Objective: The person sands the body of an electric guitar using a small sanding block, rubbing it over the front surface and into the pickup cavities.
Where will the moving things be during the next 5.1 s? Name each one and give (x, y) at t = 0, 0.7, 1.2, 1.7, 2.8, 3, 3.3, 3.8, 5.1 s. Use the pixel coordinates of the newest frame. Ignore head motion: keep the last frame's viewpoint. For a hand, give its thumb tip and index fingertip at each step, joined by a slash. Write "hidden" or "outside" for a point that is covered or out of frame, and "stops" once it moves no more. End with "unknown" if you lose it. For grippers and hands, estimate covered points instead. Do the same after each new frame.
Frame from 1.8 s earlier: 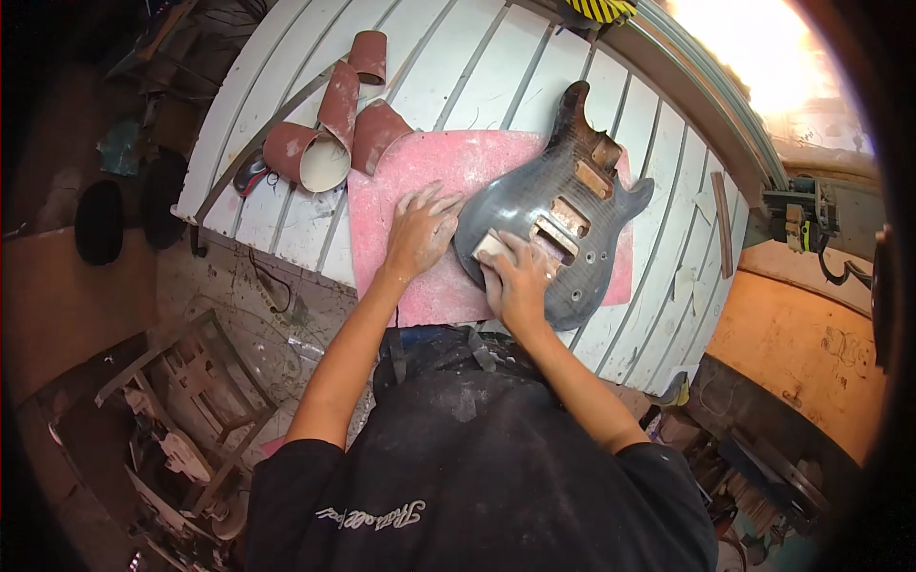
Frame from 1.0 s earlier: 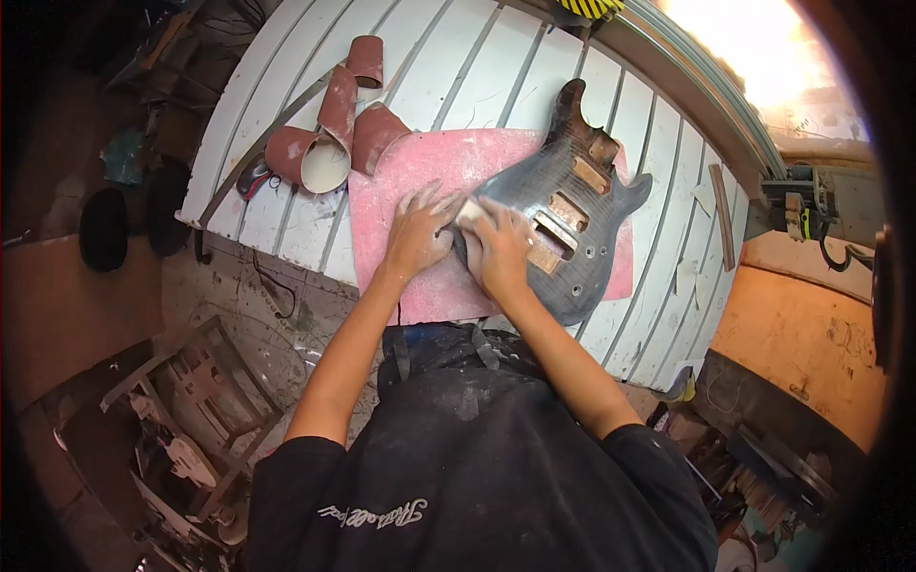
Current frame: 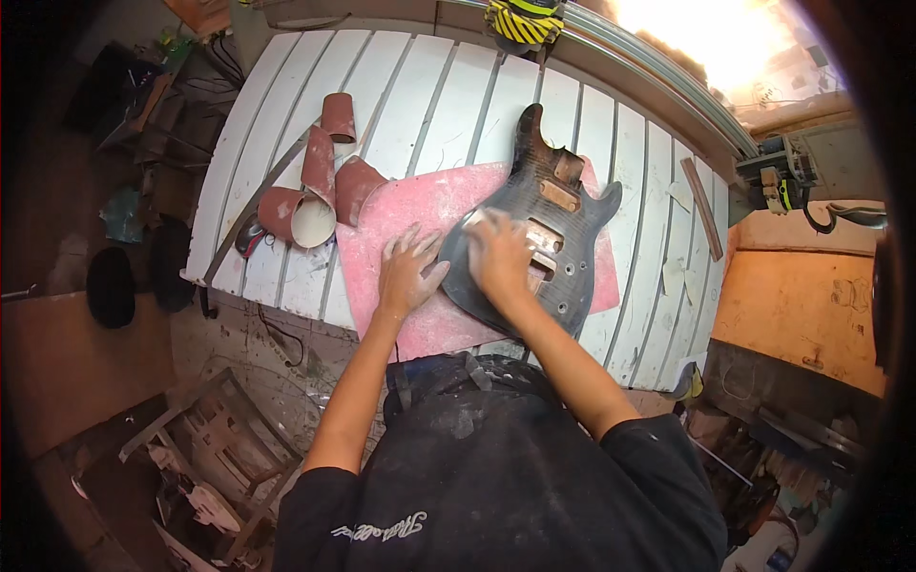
small pale sanding block: (479, 225) (513, 201) (489, 239) (487, 270) (525, 219) (494, 275) (506, 232) (487, 248) (494, 218)
right hand: (482, 228)/(480, 221) (498, 219)/(497, 210) (488, 248)/(485, 241) (483, 281)/(483, 270) (511, 245)/(509, 236) (497, 283)/(496, 276) (503, 247)/(504, 238) (490, 252)/(489, 243) (495, 230)/(494, 221)

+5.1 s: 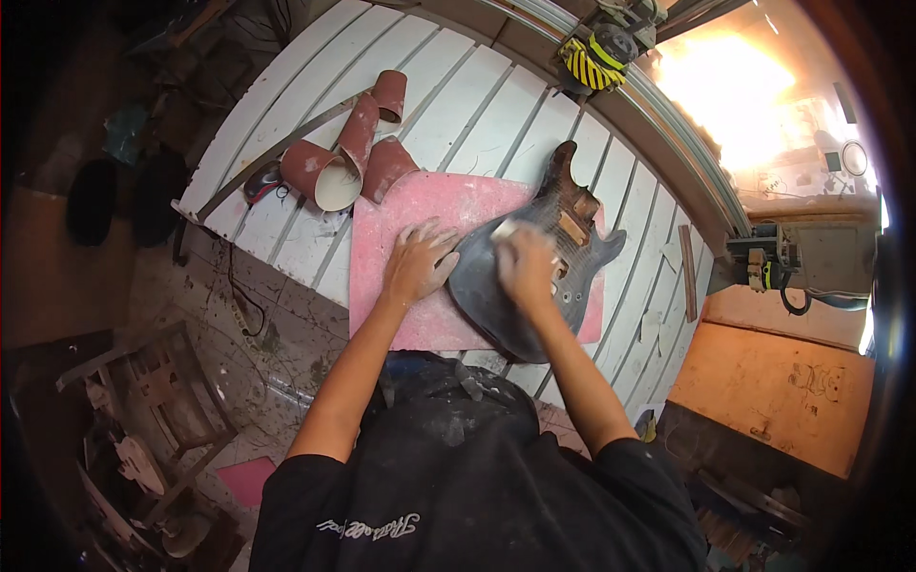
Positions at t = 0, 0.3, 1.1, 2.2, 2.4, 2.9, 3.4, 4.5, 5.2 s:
small pale sanding block: (507, 233) (489, 247) (492, 244) (488, 231) (461, 275) (500, 236) (561, 234) (586, 358) (588, 358)
right hand: (505, 244)/(506, 236) (481, 260)/(484, 254) (484, 258)/(484, 250) (474, 252)/(476, 241) (459, 284)/(458, 273) (497, 251)/(496, 243) (550, 246)/(558, 241) (579, 354)/(592, 357) (579, 355)/(594, 357)

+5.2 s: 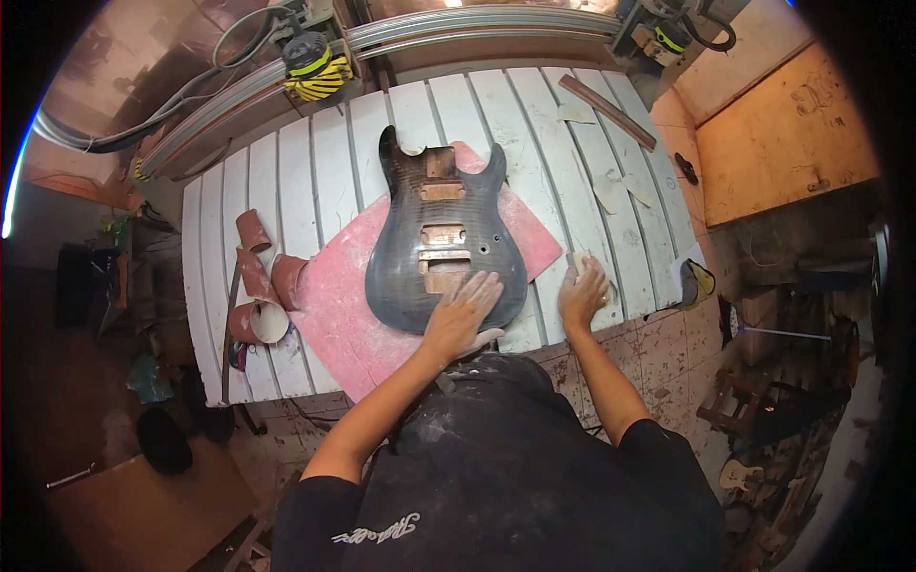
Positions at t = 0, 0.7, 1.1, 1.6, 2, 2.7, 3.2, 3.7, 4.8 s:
small pale sanding block: (581, 266) (577, 266) (578, 265) (515, 310) (530, 289) (531, 282) (510, 316) (578, 285) (579, 287)
left hand: (506, 335)/(503, 286) (493, 345)/(502, 304) (498, 330)/(506, 283) (489, 332)/(481, 272) stops
right hand: (571, 270)/(586, 261) (567, 270)/(583, 259) (565, 269)/(577, 259) (514, 317)/(504, 307) (521, 302)/(515, 290) (521, 299)/(515, 289) (509, 323)/(504, 315) (569, 282)/(578, 280) (520, 318)/(517, 301)

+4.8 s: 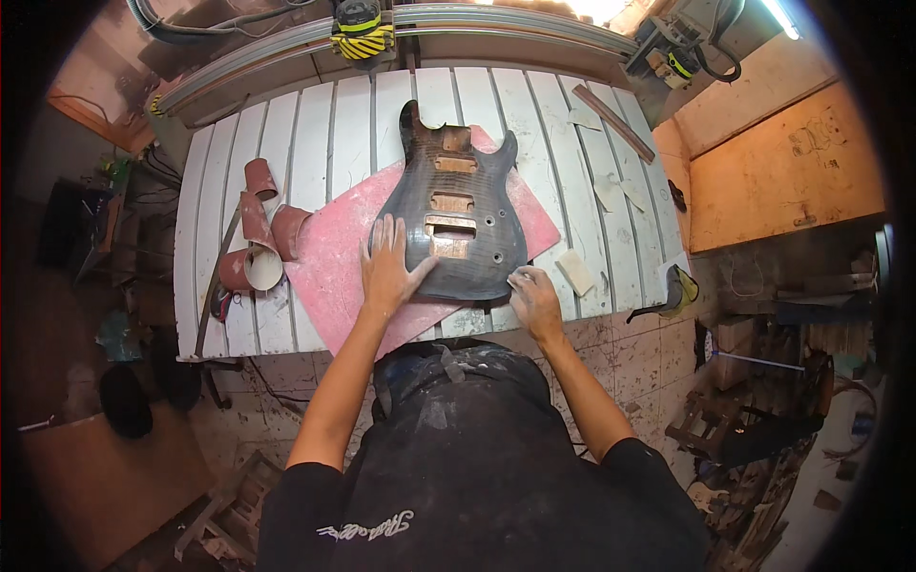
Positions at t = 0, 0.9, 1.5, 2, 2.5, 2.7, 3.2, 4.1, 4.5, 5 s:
small folded piece of sandpaper: (517, 279) (520, 278) (510, 287) (520, 278) (523, 273) (503, 291) (490, 296) (483, 298) (503, 271) (482, 290)
right hand: (515, 297)/(515, 279) (517, 300)/(507, 286) (515, 298)/(506, 289) (522, 291)/(511, 282) (518, 291)/(510, 285) (512, 299)/(500, 290) (497, 306)/(484, 295) (491, 311)/(476, 304) (511, 282)/(496, 273) (499, 303)/(476, 294)

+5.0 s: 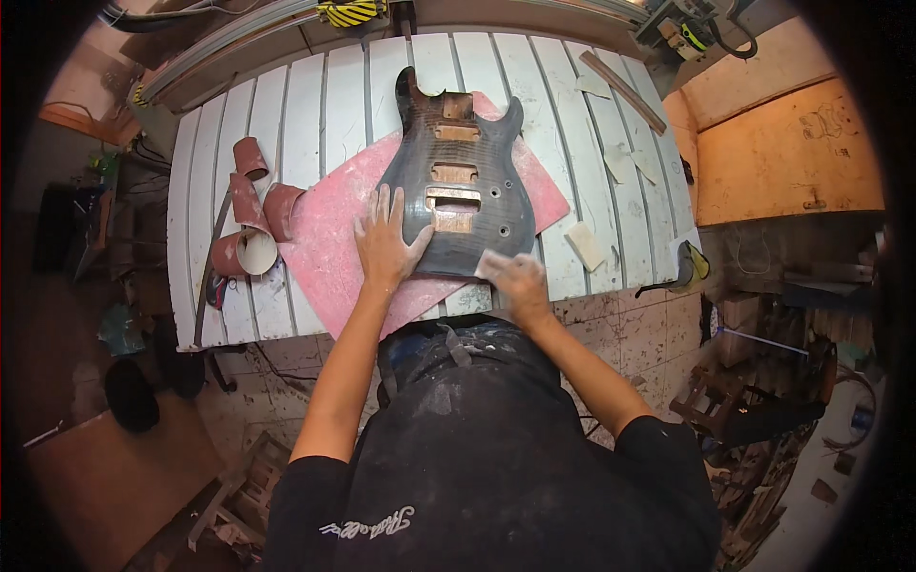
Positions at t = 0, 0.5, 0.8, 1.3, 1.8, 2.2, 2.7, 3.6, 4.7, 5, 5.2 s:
small folded piece of sandpaper: (488, 265) (484, 261) (488, 266) (530, 237) (575, 237) (557, 243) (536, 240) (549, 160) (521, 240) (513, 247) (519, 234)
right hand: (506, 277)/(481, 269) (501, 278)/(483, 263) (502, 283)/(482, 270) (530, 262)/(513, 244) (580, 253)/(578, 223) (553, 254)/(556, 227) (516, 243)/(532, 232) (546, 163)/(545, 152) (536, 253)/(518, 236) (529, 259)/(510, 243) (531, 251)/(511, 231)

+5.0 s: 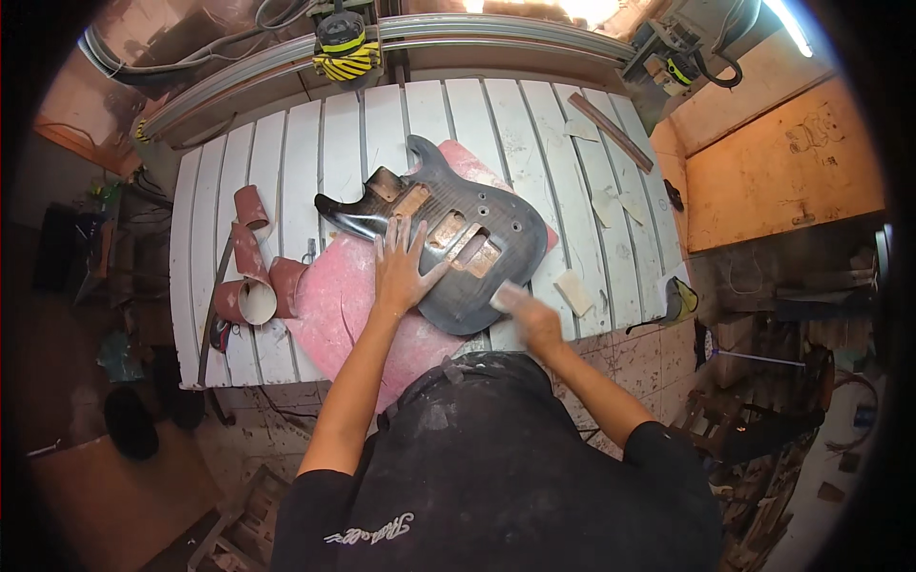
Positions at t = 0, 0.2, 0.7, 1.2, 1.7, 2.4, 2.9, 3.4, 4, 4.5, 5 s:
small folded piece of sandpaper: (505, 297) (511, 284) (529, 282) (505, 314) (534, 275) (510, 305) (521, 290) (495, 323) (501, 319) (513, 303) (526, 285)
right hand: (521, 308)/(502, 294) (522, 300)/(503, 282) (538, 297)/(521, 279) (520, 330)/(497, 316) (535, 295)/(525, 272) (523, 314)/(509, 296) (525, 304)/(514, 290) (506, 336)/(491, 325) (508, 334)/(495, 323) (519, 317)/(507, 301) (523, 307)/(508, 292)

